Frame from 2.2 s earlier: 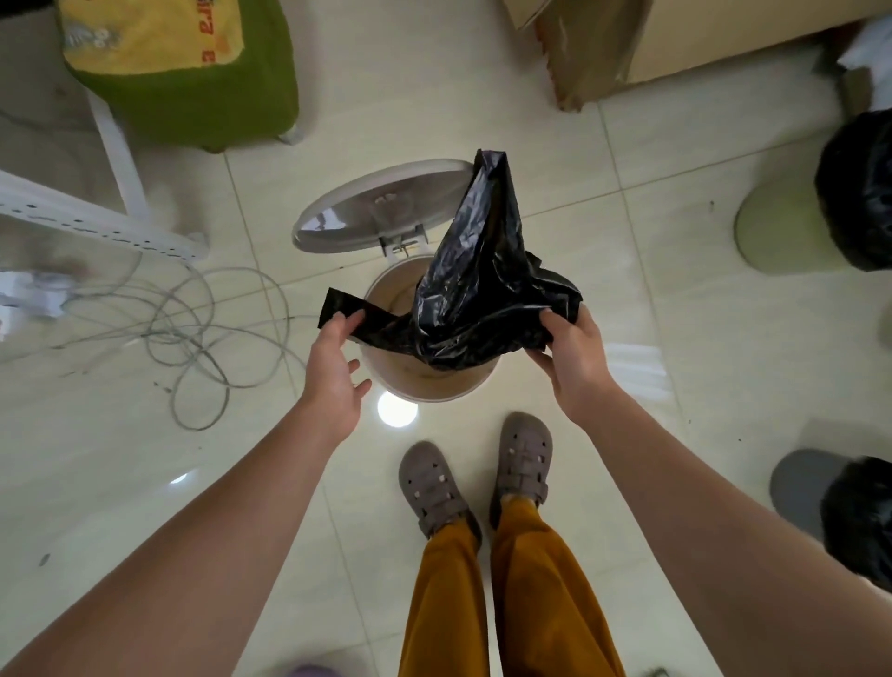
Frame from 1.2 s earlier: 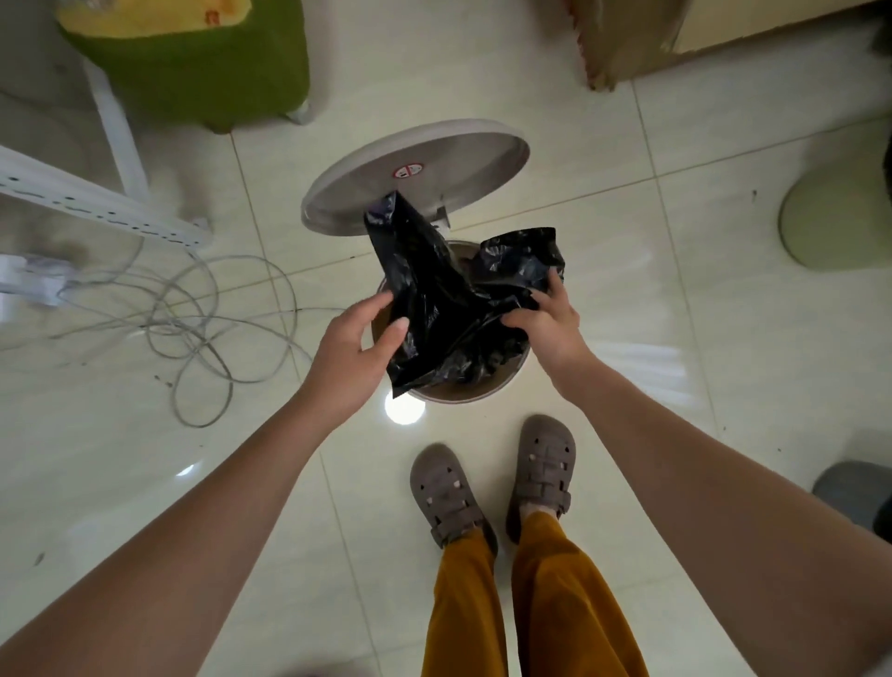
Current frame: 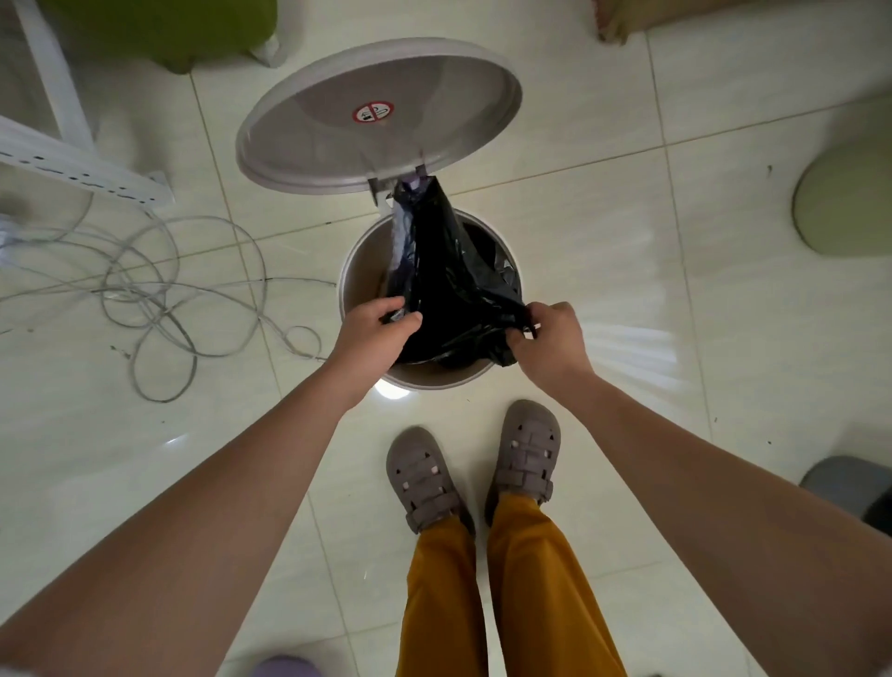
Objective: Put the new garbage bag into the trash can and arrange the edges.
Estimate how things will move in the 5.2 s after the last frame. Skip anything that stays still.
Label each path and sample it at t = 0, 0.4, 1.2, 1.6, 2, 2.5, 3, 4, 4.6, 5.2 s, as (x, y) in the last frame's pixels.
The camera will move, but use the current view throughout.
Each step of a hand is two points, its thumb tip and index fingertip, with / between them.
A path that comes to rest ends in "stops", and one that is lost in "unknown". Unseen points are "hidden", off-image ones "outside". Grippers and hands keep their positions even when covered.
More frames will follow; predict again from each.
new black garbage bag: (449, 293) (438, 297) (432, 318) (440, 300) (437, 282) (437, 294) (434, 312) (426, 300) stops
left hand: (416, 309)/(408, 291) (389, 341)/(363, 303) (371, 345)/(377, 305) (379, 311)/(386, 246) (386, 288)/(372, 214) (387, 297)/(353, 235) (406, 393)/(366, 344) (353, 387)/(333, 346) (346, 342)/(319, 334) (324, 336)/(329, 341)
right hand: (514, 328)/(516, 331) (528, 301)/(522, 319) (533, 304)/(530, 268) (505, 286)/(496, 251) (475, 237)/(497, 201) (488, 270)/(489, 257) (510, 360)/(529, 315) (517, 360)/(520, 348) (513, 351)/(515, 351) (515, 291)/(499, 313)

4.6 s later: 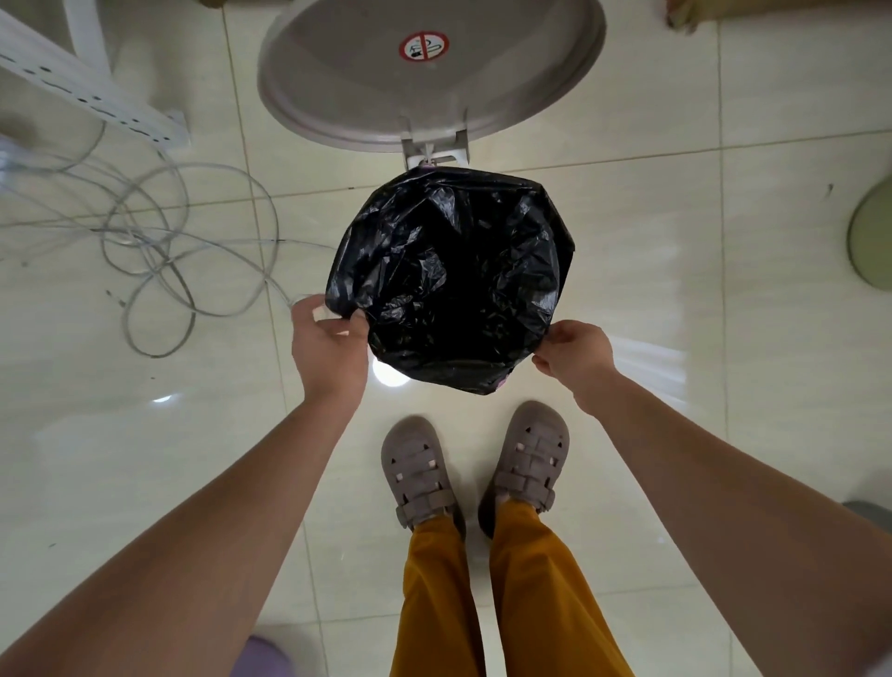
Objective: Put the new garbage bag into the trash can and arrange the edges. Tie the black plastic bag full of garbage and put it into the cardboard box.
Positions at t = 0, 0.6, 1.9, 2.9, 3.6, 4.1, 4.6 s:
new black garbage bag: (449, 276) (448, 283) (447, 292) (443, 270) (479, 261) stops
left hand: (358, 313)/(330, 300) (334, 305)/(339, 310) (367, 256)/(339, 238) (377, 342)/(363, 317) (365, 389)/(269, 327) (178, 670)/(47, 668) outside
right hand: (537, 346)/(540, 346) (551, 280)/(529, 302) (539, 257)/(554, 249) (503, 356)/(536, 317) (473, 374)/(486, 262) (290, 523)/(205, 437) outside

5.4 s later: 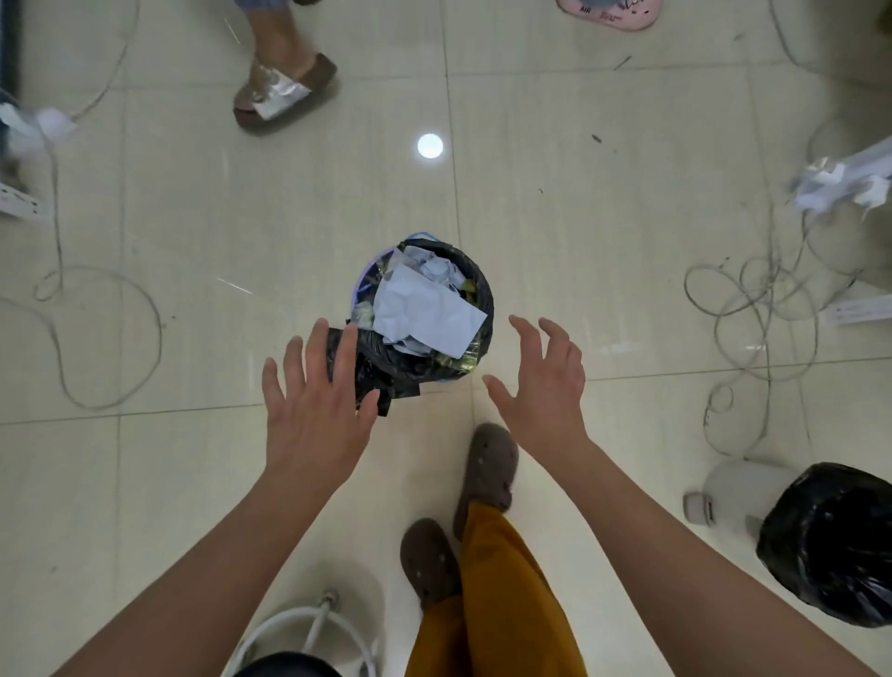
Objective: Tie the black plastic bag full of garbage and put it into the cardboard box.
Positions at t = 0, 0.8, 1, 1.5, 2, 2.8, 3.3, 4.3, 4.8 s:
full black garbage bag with blue drawstring: (424, 310) (424, 310) (424, 310) (425, 308) (426, 305) (423, 300) (434, 314) (445, 314) (447, 313)
left hand: (368, 396)/(340, 334) (446, 338)/(459, 309) (440, 338)/(448, 315) (435, 336)/(442, 322) (434, 322)/(436, 325) (434, 312)/(425, 325) (432, 313)/(431, 320) (368, 300)/(377, 279) (381, 304)/(369, 308)
right hand: (490, 373)/(517, 318) (492, 317)/(506, 291) (481, 318)/(500, 299) (485, 325)/(491, 327) (488, 315)/(491, 305) (482, 287)/(479, 284) (508, 311)/(502, 305) (513, 294)/(522, 287) (507, 330)/(514, 326)

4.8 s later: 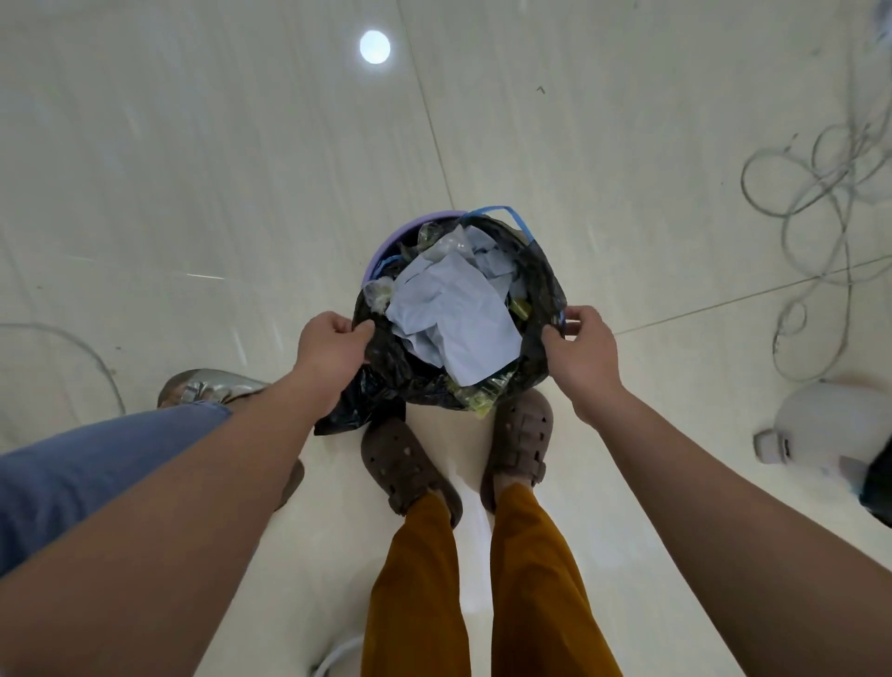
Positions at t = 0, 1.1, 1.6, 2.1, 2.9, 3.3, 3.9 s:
full black garbage bag with blue drawstring: (460, 313) (453, 308) (449, 310) (439, 296) (458, 279) (470, 255) (471, 264)
left hand: (369, 321)/(353, 334) (344, 327)/(346, 332) (398, 377)/(396, 391) (347, 324)/(346, 337) (368, 309)/(376, 331) (443, 270)/(442, 275) (508, 259)/(474, 194)
right hand: (550, 325)/(555, 314) (559, 284)/(567, 274) (489, 214)/(497, 203) (548, 227)/(545, 232) (551, 216)/(555, 232) (540, 211)/(540, 220) (526, 229)/(510, 228)

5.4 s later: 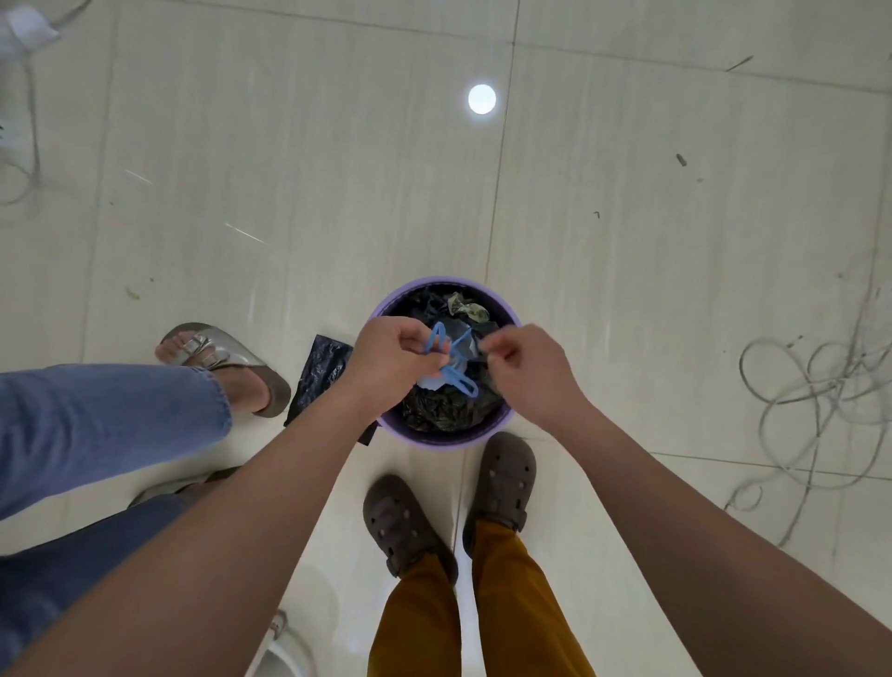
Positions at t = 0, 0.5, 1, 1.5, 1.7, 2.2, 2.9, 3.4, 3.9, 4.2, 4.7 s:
left hand: (443, 362)/(444, 357) (436, 346)/(443, 342) (446, 345)/(451, 341) (417, 339)/(417, 371) (438, 304)/(445, 346) (378, 326)/(397, 346) (475, 288)/(478, 265) (474, 342)/(477, 340) (482, 341)/(486, 341) (471, 333)/(474, 339) (456, 347)/(464, 338)
right hand: (495, 353)/(478, 351) (448, 315)/(437, 347) (483, 325)/(474, 332) (525, 319)/(512, 325) (506, 317)/(497, 327) (508, 322)/(502, 329) (469, 342)/(469, 340) (516, 321)/(497, 329) (498, 285)/(479, 281) (487, 346)/(480, 336) (477, 340)/(471, 331)

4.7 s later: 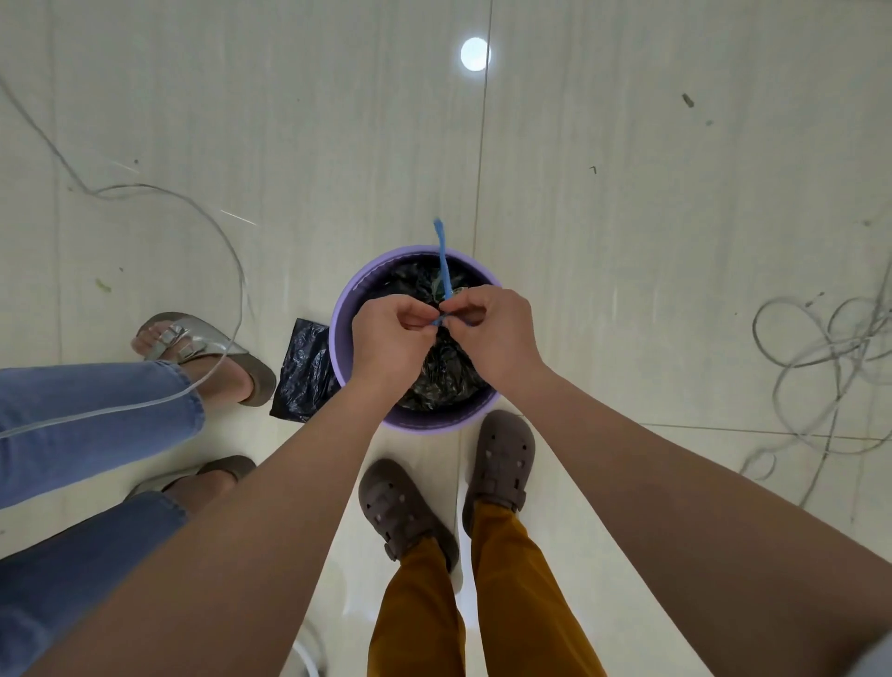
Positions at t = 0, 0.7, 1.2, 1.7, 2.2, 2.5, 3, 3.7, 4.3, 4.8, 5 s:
full black garbage bag with blue drawstring: (429, 339) (428, 343) (426, 343) (426, 346) (423, 342) (423, 342) (429, 340) (430, 350) (456, 391) outside hidden
left hand: (430, 327)/(438, 317) (424, 332)/(434, 325) (448, 349)/(444, 338) (413, 351)/(407, 360) (386, 368)/(367, 329) (386, 375)/(364, 312) (381, 346)/(373, 302) (363, 334)/(367, 345) (343, 348)/(348, 363) outside unknown
right hand: (452, 318)/(446, 308) (465, 345)/(451, 327) (459, 343)/(455, 333) (499, 336)/(479, 334) (493, 349)/(511, 309) (464, 384)/(498, 333) (474, 363)/(488, 336) (488, 361)/(491, 365) (563, 415)/(573, 429) outside unknown

